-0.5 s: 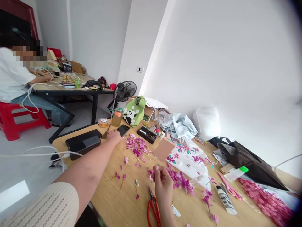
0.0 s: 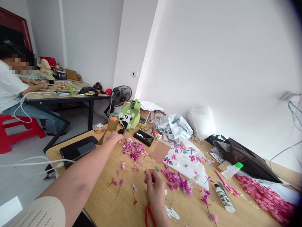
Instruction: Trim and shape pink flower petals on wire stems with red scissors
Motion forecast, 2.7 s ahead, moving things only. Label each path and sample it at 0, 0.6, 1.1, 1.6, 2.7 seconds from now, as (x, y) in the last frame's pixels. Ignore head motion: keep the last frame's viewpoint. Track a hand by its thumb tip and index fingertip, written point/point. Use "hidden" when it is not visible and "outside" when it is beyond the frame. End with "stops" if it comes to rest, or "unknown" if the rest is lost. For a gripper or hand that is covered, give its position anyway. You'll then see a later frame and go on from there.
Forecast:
black smartphone with blue edge: (127, 148) (143, 166) (140, 177) (141, 177) (144, 178)
right hand: (147, 170)/(145, 178) (160, 170)/(155, 158) (150, 173)/(150, 161) (151, 173)/(150, 161) (154, 170)/(154, 165)

